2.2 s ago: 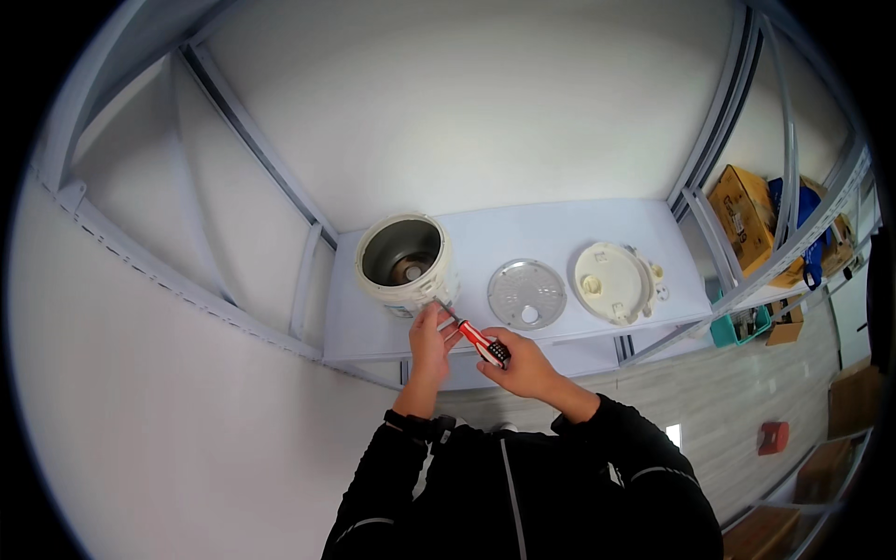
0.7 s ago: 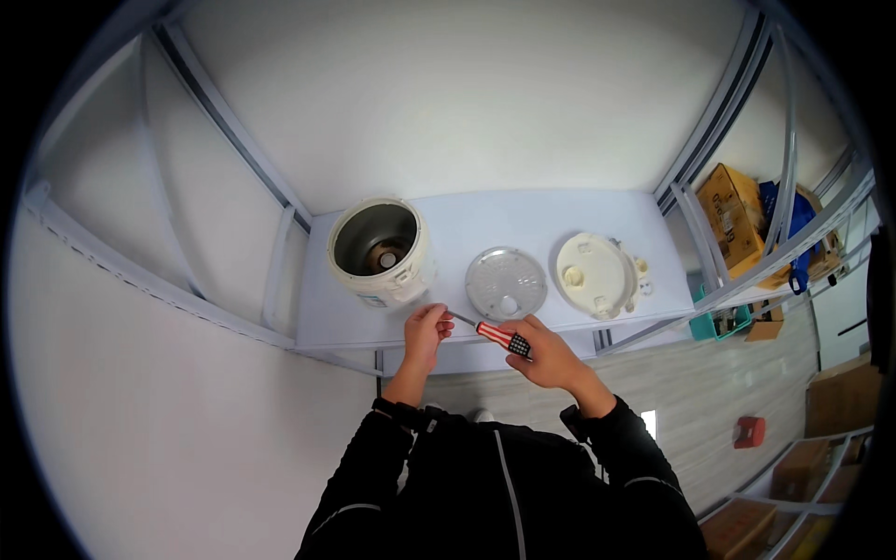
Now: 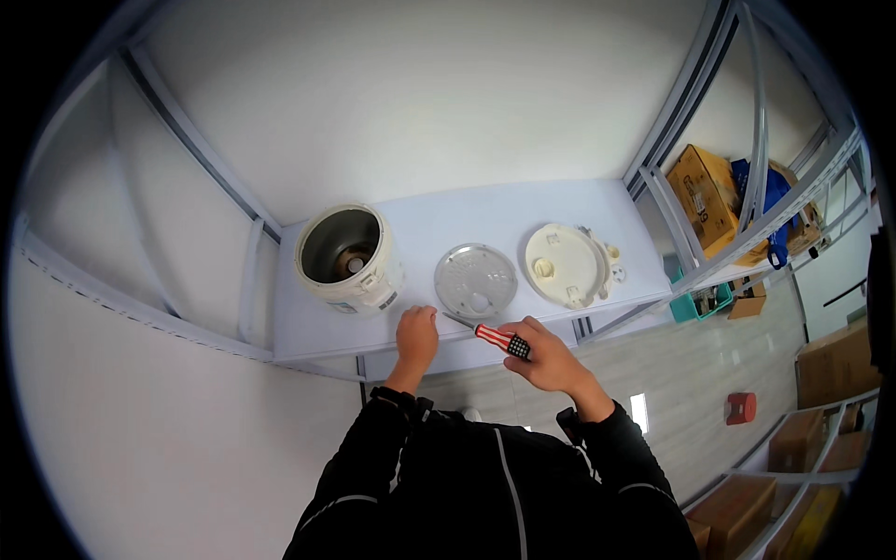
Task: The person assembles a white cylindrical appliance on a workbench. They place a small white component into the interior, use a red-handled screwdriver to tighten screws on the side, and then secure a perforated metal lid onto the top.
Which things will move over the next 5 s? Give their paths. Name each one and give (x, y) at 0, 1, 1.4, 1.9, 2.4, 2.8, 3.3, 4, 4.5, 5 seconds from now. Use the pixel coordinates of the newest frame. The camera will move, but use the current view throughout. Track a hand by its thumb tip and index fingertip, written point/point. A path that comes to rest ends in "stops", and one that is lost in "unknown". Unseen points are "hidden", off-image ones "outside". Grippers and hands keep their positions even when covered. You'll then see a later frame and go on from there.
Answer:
red-handled screwdriver: (491, 335) (461, 298) (442, 317) (387, 313) (393, 308) (411, 317) (420, 314) (415, 307) (400, 314) (387, 305)
small white plastic latch cover: (372, 290) (372, 290) (372, 290) (381, 286) (390, 288) (402, 297) (395, 304) (369, 314) (366, 322) (354, 305)
left hand: (432, 316)/(433, 312) (371, 304)/(363, 288) (367, 297)/(362, 271) (366, 296)/(371, 267) (368, 306)/(374, 263) (379, 317)/(372, 266) (335, 293)/(330, 271) (365, 318)/(369, 308) (368, 330)/(378, 311) (335, 304)/(337, 287)
right hand: (509, 363)/(501, 331) (456, 329)/(466, 310) (413, 325)/(419, 300) (369, 318)/(401, 264) (376, 308)/(401, 271) (392, 323)/(414, 275) (392, 327)/(408, 282) (387, 320)/(389, 297) (365, 337)/(372, 304) (357, 322)/(370, 312)

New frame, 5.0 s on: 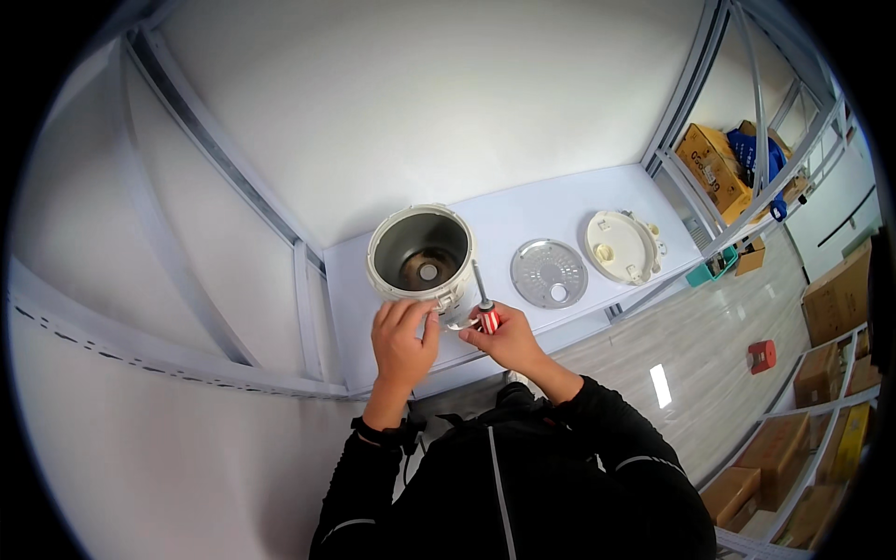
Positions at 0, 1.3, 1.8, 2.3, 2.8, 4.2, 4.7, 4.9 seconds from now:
red-handled screwdriver: (487, 311) (468, 294) (467, 294) (472, 287) (464, 286) (530, 278) (537, 280) (538, 278)
small white plastic latch cover: (458, 316) (443, 300) (443, 299) (445, 297) (443, 299) (477, 301) stops
left hand: (434, 320)/(435, 300) (444, 320)/(442, 284) (445, 318)/(441, 284) (448, 315)/(441, 284) (450, 313)/(442, 285) (477, 310)/(468, 285) (478, 313)/(471, 284) (497, 335)/(498, 324)
right hand: (458, 335)/(468, 321) (447, 311)/(460, 309) (449, 309)/(460, 310) (452, 307)/(462, 294) (454, 305)/(454, 274) (511, 290)/(515, 275) (519, 292)/(524, 279) (522, 291)/(526, 277)

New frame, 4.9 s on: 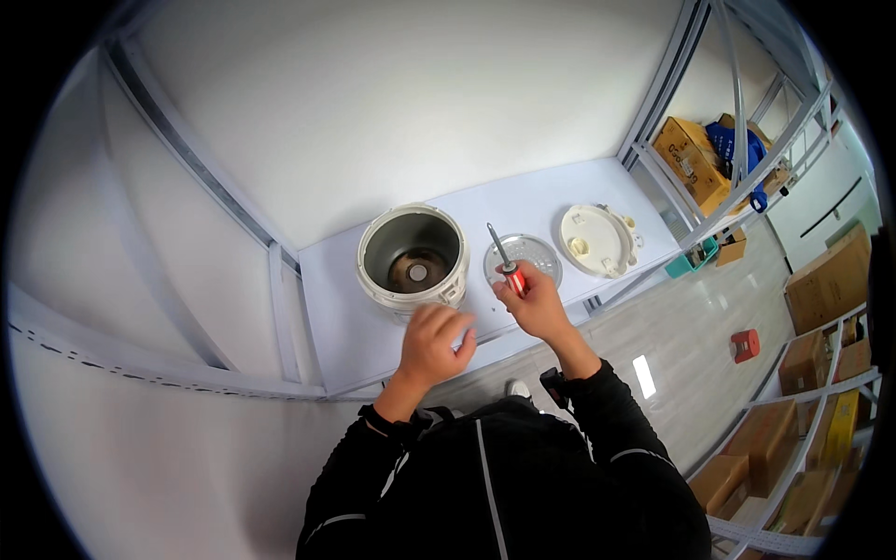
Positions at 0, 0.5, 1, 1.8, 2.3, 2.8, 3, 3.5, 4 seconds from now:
red-handled screwdriver: (511, 273) (540, 300) (552, 294) (551, 281) (554, 278) (525, 313) (518, 322) (504, 341) (496, 343)
tiny metal screw: (493, 309) (493, 309) (493, 297) (493, 274) (495, 274) (461, 306) (457, 310) (458, 307) (457, 302)
left hand: (469, 331)/(471, 321) (491, 325)/(479, 310) (485, 310)/(478, 308) (488, 275)/(490, 270) (494, 275)/(495, 272) (456, 306)/(467, 307) (452, 310)/(462, 313) (453, 306)/(463, 311) (454, 302)/(464, 306)
right hand: (494, 287)/(498, 273) (535, 316)/(531, 299) (559, 310)/(544, 287) (555, 295)/(535, 269) (570, 292)/(551, 258) (546, 329)/(525, 313) (539, 344)/(518, 324) (518, 366)/(504, 340) (506, 369)/(498, 341)

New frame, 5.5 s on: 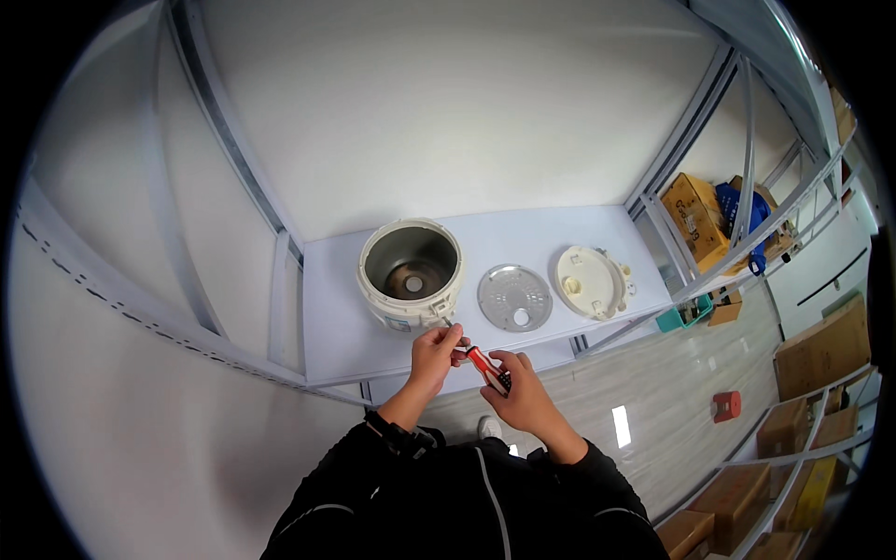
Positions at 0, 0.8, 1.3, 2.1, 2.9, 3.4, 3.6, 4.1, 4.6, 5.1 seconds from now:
red-handled screwdriver: (477, 358) (471, 358) (474, 359) (469, 360) (475, 359) (472, 360) (474, 358) (472, 359) (475, 364) (542, 354)
left hand: (456, 325)/(461, 337) (459, 328)/(461, 343) (459, 327)/(462, 344) (458, 331)/(462, 345) (460, 334)/(467, 347) (457, 332)/(467, 344) (458, 332)/(466, 346) (459, 333)/(463, 347) (464, 336)/(466, 352) (487, 328)/(487, 336)
right hand: (484, 383)/(492, 351) (485, 382)/(489, 358) (480, 384)/(490, 357) (478, 382)/(482, 361) (482, 380)/(492, 350) (481, 379)/(486, 356) (477, 384)/(488, 354) (480, 376)/(477, 361) (475, 394)/(482, 359) (537, 371)/(546, 360)

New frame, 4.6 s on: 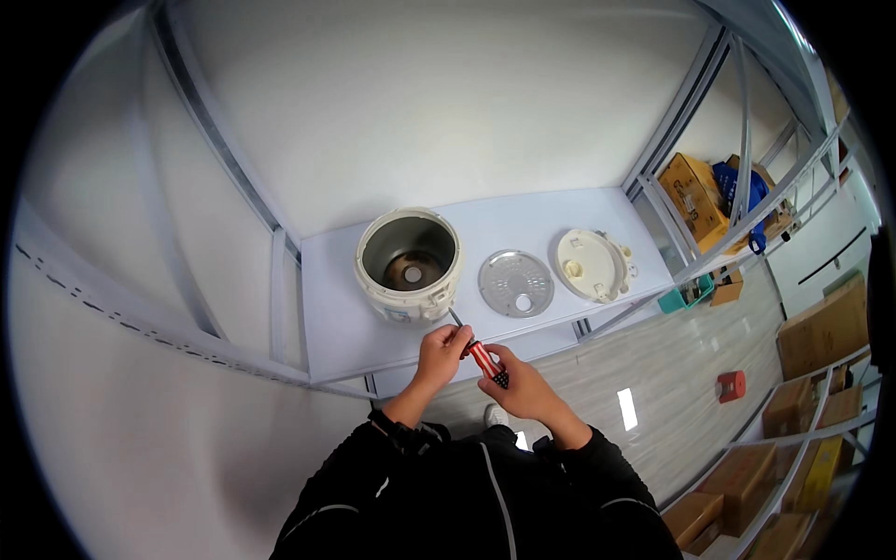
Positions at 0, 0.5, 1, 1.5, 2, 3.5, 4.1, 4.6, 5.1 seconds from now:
red-handled screwdriver: (479, 353) (546, 340) (560, 314) (546, 293) (544, 287) (561, 254) (544, 219) (487, 232) (468, 226)
perforated round metal lid: (515, 284) (515, 284) (515, 284) (511, 285) (510, 286) (521, 272) (491, 250) (428, 267) (410, 258)
left hand: (467, 325)/(469, 341) (489, 316)/(490, 324) (478, 303)/(461, 287) (485, 321)/(463, 296) (484, 322)/(452, 303) (494, 311)/(469, 287) (459, 293)/(428, 274) (396, 309)/(371, 297) (382, 297)/(362, 281)
right hand: (480, 383)/(486, 348) (542, 357)/(551, 346) (552, 326)/(553, 321) (541, 309)/(537, 302) (540, 300)/(541, 296) (552, 269)/(550, 260) (531, 237)/(524, 219) (475, 248)/(468, 237) (456, 243)/(454, 232)

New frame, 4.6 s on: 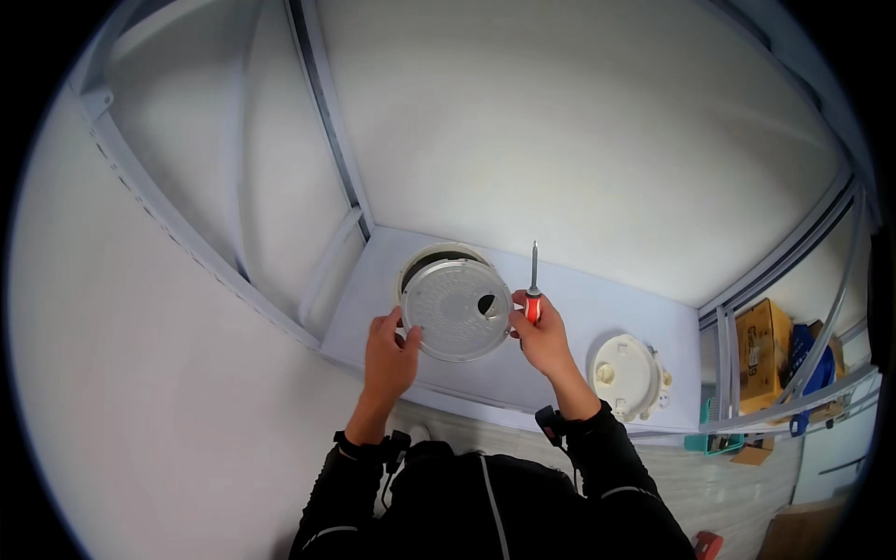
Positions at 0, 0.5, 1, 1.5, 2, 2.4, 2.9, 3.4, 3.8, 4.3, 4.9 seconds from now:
red-handled screwdriver: (532, 301) (520, 287) (510, 290) (505, 296) (518, 303) (540, 312) (519, 305) (508, 298) (508, 296) (505, 297) (497, 297)
perforated round metal lid: (456, 309) (452, 296) (453, 295) (453, 296) (460, 299) (480, 306) (461, 302) (453, 298) stops
left hand: (414, 330)/(399, 309) (410, 314)/(401, 291) (413, 315)/(401, 293) (414, 316)/(402, 293) (421, 320)/(410, 295) (438, 328)/(429, 303) (419, 327)/(410, 302) (414, 323)/(403, 299) (415, 319)/(405, 295) (413, 317)/(404, 293) (418, 310)/(404, 289)
right hand: (512, 312)/(513, 298) (500, 298)/(506, 286) (497, 298)/(503, 286) (494, 305)/(498, 286) (505, 313)/(509, 292) (525, 321)/(531, 300) (504, 316)/(512, 293) (495, 309)/(507, 280) (495, 304)/(499, 286) stops

